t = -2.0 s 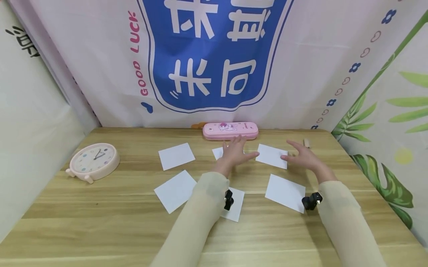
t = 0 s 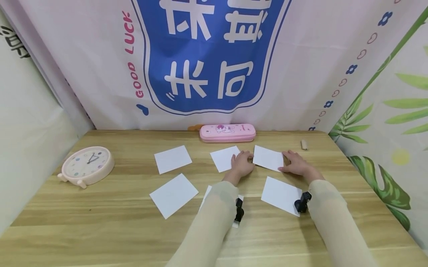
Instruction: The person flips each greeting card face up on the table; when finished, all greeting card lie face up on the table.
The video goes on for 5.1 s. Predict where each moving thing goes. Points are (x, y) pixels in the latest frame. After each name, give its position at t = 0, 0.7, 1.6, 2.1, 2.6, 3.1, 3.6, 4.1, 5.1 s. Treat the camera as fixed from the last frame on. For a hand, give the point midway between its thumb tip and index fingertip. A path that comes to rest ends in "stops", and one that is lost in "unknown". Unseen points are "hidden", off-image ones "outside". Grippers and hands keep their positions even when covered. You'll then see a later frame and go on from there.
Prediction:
left hand: (248, 160) (249, 157) (246, 160) (246, 158) (247, 154) (249, 151) (248, 152) (252, 158) (253, 157)

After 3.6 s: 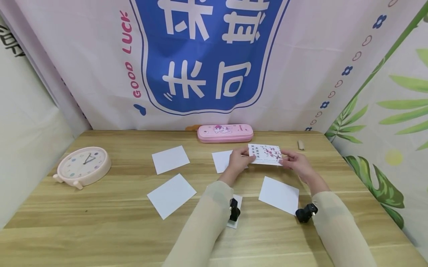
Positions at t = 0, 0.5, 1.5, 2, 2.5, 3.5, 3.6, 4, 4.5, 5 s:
right hand: (273, 155) (271, 160) (272, 157) (269, 159) (270, 160) (269, 160) (269, 160) (270, 155) (260, 145) (245, 150)

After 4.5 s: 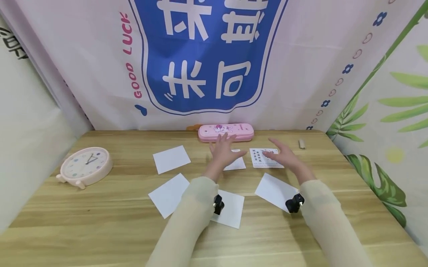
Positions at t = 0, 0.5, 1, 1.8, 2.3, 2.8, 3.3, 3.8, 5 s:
greeting card reading 老师您辛苦了: (232, 161) (232, 161) (232, 161) (227, 160) (228, 159) (227, 158) (226, 153) stops
left hand: (235, 143) (212, 147) (209, 159) (209, 161) (209, 159) (209, 158) (206, 151) stops
right hand: (260, 145) (245, 150) (237, 156) (236, 159) (235, 159) (235, 156) (233, 150) stops

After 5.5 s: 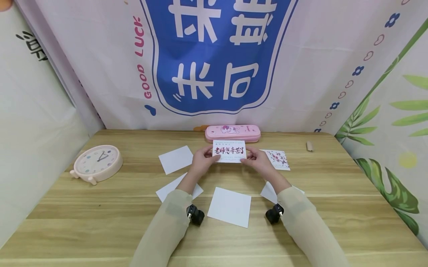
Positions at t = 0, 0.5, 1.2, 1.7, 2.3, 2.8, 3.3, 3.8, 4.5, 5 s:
greeting card reading 老师您辛苦了: (229, 151) (233, 151) (237, 153) (237, 156) stops
left hand: (212, 151) (218, 154) (219, 155) (219, 159) (219, 159) (219, 159) (218, 156) (202, 148) (171, 151) (158, 157)
right hand: (237, 153) (238, 154) (243, 155) (243, 159) (243, 160) (243, 160) (243, 160) (235, 151) (203, 148) (185, 155)

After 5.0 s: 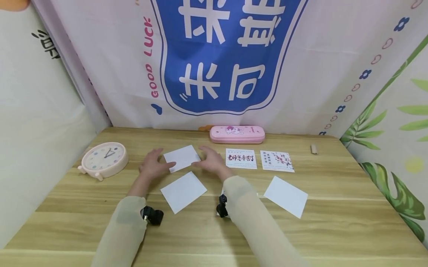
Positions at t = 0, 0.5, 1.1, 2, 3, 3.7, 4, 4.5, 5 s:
left hand: (163, 155) (164, 160) (163, 162) (164, 163) (161, 165) (160, 163) (161, 162) (164, 157) (165, 155)

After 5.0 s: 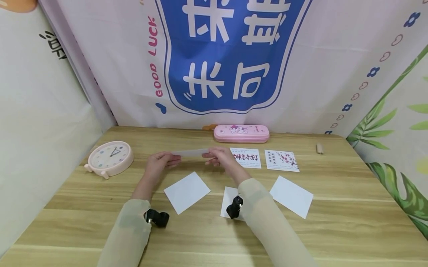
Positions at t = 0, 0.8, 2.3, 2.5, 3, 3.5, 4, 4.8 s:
greeting card reading 桃李满天下: (191, 154) (195, 155) (209, 153) (209, 154) stops
left hand: (170, 154) (173, 155) (193, 156) (193, 156) (192, 158) (192, 157) (192, 158) (183, 151)
right hand: (201, 150) (205, 152) (214, 155) (216, 157) stops

